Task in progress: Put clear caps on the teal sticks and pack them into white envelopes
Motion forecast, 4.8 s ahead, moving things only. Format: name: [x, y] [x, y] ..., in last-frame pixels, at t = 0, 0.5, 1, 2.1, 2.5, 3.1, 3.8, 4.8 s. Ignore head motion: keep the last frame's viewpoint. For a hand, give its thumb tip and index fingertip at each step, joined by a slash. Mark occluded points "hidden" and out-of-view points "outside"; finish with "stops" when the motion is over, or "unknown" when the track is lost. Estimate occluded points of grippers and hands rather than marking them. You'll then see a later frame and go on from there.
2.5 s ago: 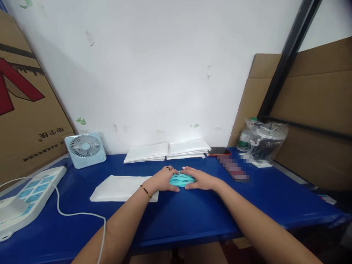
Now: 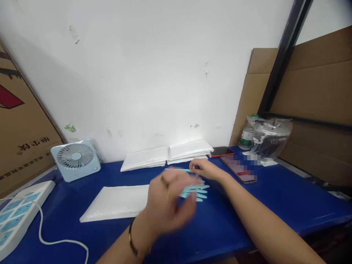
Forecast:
teal stick: hidden hidden hidden hidden [185, 185] [179, 173] hidden hidden
right hand: [191, 171]/[191, 171] [194, 172]/[194, 171] [190, 180]/[190, 178] [199, 173]/[200, 170] [197, 185]/[196, 181] [198, 175]/[199, 173] [193, 177]/[194, 175] [201, 183]/[200, 179]

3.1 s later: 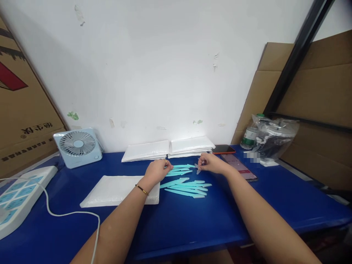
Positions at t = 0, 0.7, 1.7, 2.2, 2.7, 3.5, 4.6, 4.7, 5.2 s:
teal stick: hidden hidden hidden hidden [186, 182] [177, 169] hidden hidden hidden
teal stick: hidden hidden hidden hidden hidden hidden [188, 187] [186, 179] [180, 169]
left hand: [173, 167]/[171, 171] [176, 174]/[173, 176] [179, 178]/[176, 177] [176, 176]/[172, 178] [183, 183]/[180, 183] [173, 171]/[172, 169] [181, 185]/[179, 185] [180, 180]/[178, 180] [174, 170]/[172, 170]
right hand: [199, 170]/[199, 168] [193, 171]/[194, 170] [201, 177]/[200, 175] [198, 172]/[199, 171] [203, 187]/[202, 183] [200, 168]/[200, 167] [198, 170]/[197, 171] [198, 176]/[196, 175] [195, 169]/[195, 169]

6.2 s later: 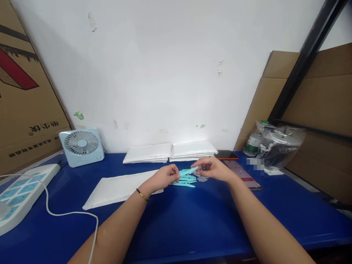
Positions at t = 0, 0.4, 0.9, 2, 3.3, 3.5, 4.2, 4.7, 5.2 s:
teal stick: [183, 174] [179, 168] [177, 163] [180, 172] [179, 173] [177, 176] [177, 176] hidden hidden
bunch of teal sticks: [183, 180] [183, 180] [183, 180] [188, 190] [183, 191] stops
teal stick: hidden hidden hidden hidden hidden hidden [181, 181] [179, 172] [181, 173]
clear cap: [194, 169] [200, 159] [196, 162] [190, 168] [189, 173] [187, 175] [188, 175] hidden hidden
left hand: [182, 176]/[179, 177] [178, 169]/[177, 172] [175, 163]/[177, 161] [185, 197]/[188, 185] [175, 173]/[175, 175] [173, 180]/[171, 172] [176, 184]/[175, 188] [172, 171]/[169, 175] [172, 170]/[170, 174]
right hand: [197, 174]/[192, 168] [203, 161]/[201, 160] [196, 159]/[199, 161] [191, 169]/[194, 168] [191, 173]/[189, 174] [191, 173]/[189, 173] [206, 176]/[204, 177] [202, 172]/[203, 174] [197, 173]/[197, 174]

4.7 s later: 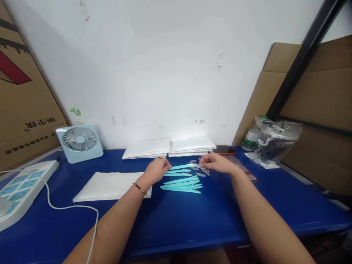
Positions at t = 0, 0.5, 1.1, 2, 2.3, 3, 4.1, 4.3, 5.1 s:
teal stick: hidden hidden [182, 179] [179, 170] [180, 171] hidden hidden hidden hidden
teal stick: hidden hidden hidden hidden hidden [184, 179] [181, 165] [180, 166] [179, 170]
clear cap: hidden hidden [200, 174] [197, 170] [191, 170] hidden hidden hidden hidden
clear cap: hidden hidden hidden hidden hidden [201, 166] [195, 161] [195, 160] hidden
left hand: [171, 166]/[168, 170] [171, 165]/[169, 169] [176, 179]/[173, 180] [172, 170]/[170, 172] [174, 171]/[173, 170] [179, 179]/[177, 177] [174, 165]/[173, 170] [174, 164]/[172, 170] [176, 173]/[174, 171]
right hand: [200, 166]/[202, 168] [195, 167]/[196, 169] [203, 176]/[204, 175] [202, 172]/[202, 171] [196, 170]/[196, 170] [207, 171]/[205, 170] [200, 160]/[198, 161] [200, 160]/[199, 160] [206, 168]/[204, 168]

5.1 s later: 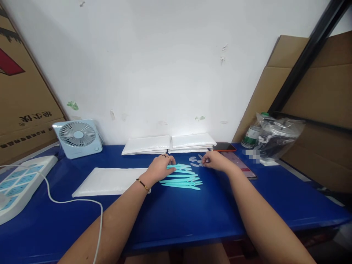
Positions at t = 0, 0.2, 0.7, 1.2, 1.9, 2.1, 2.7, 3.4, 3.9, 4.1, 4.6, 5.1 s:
teal stick: hidden [183, 176] [182, 169] [182, 169] hidden hidden hidden hidden hidden hidden hidden hidden
teal stick: hidden hidden hidden hidden hidden hidden hidden hidden hidden hidden [186, 181] [182, 160]
clear cap: [200, 162] [200, 163] [197, 166] [192, 166] hidden hidden hidden hidden hidden hidden hidden hidden
clear cap: hidden hidden hidden hidden hidden hidden [199, 160] [199, 161] [193, 164] [190, 165] hidden hidden
left hand: [175, 169]/[174, 167] [178, 178]/[177, 176] [175, 171]/[174, 174] [177, 172]/[176, 171] [178, 171]/[174, 172] [176, 168]/[172, 170] [178, 169]/[176, 165] [178, 172]/[176, 174] [176, 167]/[174, 169] [175, 167]/[174, 168] [182, 182]/[181, 180] [178, 163]/[175, 165]
right hand: [206, 164]/[203, 164] [205, 166]/[204, 166] [202, 171]/[201, 169] [194, 167]/[194, 168] [197, 165]/[198, 164] [196, 166]/[196, 165] [199, 160]/[197, 160] [201, 164]/[202, 163] [194, 167]/[194, 165] [194, 165]/[192, 164] [201, 157]/[201, 157] [200, 146]/[198, 146]

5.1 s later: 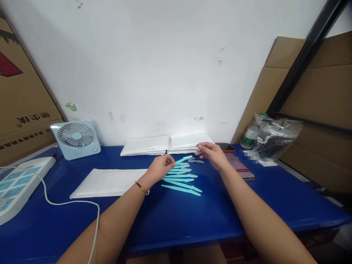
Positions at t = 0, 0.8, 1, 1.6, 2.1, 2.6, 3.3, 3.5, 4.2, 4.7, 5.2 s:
teal stick: hidden hidden hidden [183, 180] [181, 171] [181, 169] hidden hidden hidden hidden hidden
teal stick: hidden hidden hidden hidden hidden hidden [187, 184] [187, 186] [178, 164] [180, 164] hidden
clear cap: [197, 153] [191, 152] [186, 157] hidden hidden hidden hidden hidden hidden hidden hidden
clear cap: hidden hidden hidden [199, 161] [194, 166] [191, 169] hidden hidden hidden hidden hidden
left hand: [176, 164]/[174, 166] [175, 161]/[173, 163] [175, 163]/[172, 165] [178, 179]/[177, 180] [172, 175]/[173, 178] [173, 172]/[175, 174] [182, 190]/[181, 184] [180, 184]/[179, 185] [172, 166]/[171, 167] [174, 165]/[173, 167] [180, 194]/[179, 192]
right hand: [198, 147]/[197, 147] [192, 151]/[190, 151] [190, 155]/[187, 154] [202, 164]/[200, 163] [197, 167]/[195, 167] [194, 170]/[191, 170] [194, 162]/[192, 160] [195, 165]/[195, 164] [198, 161]/[198, 161] [191, 166]/[190, 164] [193, 160]/[193, 161]

